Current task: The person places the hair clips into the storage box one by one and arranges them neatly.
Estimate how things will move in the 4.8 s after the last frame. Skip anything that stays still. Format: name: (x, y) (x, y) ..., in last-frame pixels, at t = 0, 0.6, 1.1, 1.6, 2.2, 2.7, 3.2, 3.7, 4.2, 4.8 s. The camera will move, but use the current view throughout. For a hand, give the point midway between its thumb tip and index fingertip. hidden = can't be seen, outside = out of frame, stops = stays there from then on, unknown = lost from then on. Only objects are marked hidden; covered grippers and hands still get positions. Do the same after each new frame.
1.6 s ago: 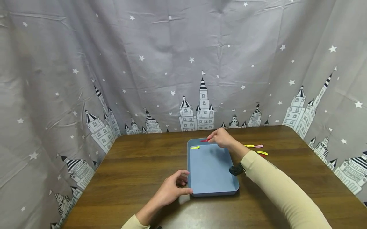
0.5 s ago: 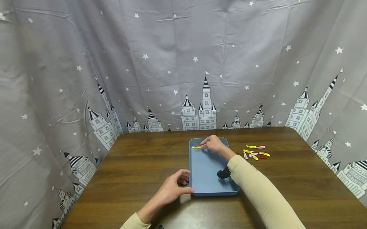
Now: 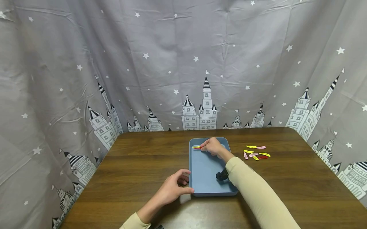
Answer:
right hand: (194, 148) (194, 149) (193, 149) (193, 148) (194, 147) (194, 147) (194, 146) (198, 142) (205, 138) (220, 134)

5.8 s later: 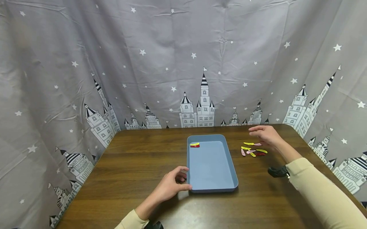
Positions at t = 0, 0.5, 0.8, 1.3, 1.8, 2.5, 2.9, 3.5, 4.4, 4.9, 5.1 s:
pink hair clip: (257, 144) (257, 144) (257, 144) (257, 144) (257, 144) (258, 144) (259, 144) (259, 144) (259, 141) (252, 138) (250, 137)
right hand: (242, 132) (249, 134) (251, 135) (253, 139) (254, 143) (253, 144) (253, 144) (254, 144) (254, 142) (248, 138) (245, 137)

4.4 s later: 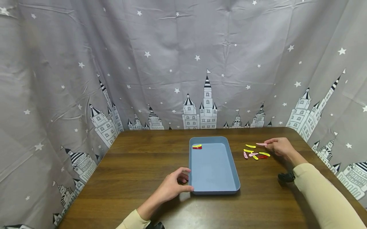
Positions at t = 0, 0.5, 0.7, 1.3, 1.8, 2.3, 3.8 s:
pink hair clip: (261, 144) (255, 140) (253, 139) (244, 136) (236, 136) (229, 136) (206, 143)
right hand: (257, 145) (251, 141) (248, 139) (240, 137) (232, 136) (225, 136) (202, 143)

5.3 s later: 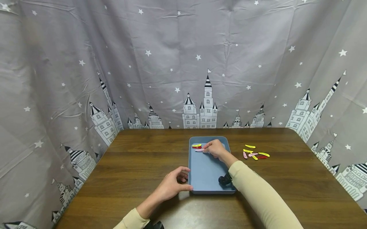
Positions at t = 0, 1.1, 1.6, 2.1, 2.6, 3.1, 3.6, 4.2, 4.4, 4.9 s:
right hand: (196, 150) (196, 151) (195, 150) (195, 150) (195, 151) (195, 150) (200, 145) (208, 138) (211, 136) (222, 133)

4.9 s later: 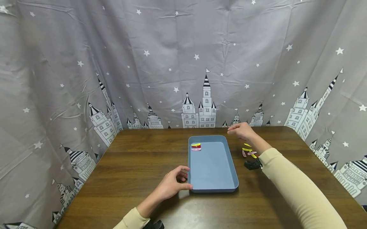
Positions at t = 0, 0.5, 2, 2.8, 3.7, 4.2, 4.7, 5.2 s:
right hand: (221, 132) (230, 132) (247, 142) (247, 144) (246, 145) stops

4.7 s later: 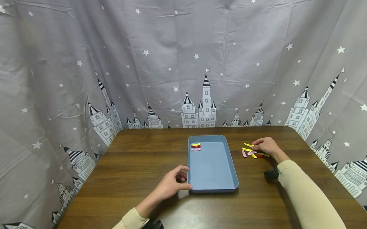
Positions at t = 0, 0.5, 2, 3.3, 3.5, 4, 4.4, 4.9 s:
yellow hair clip: (249, 145) (250, 146) (245, 140) (225, 137) (221, 137) (211, 137) (204, 141) (199, 146)
right hand: (245, 146) (245, 147) (240, 140) (221, 137) (218, 138) (207, 138) (200, 142) (197, 146)

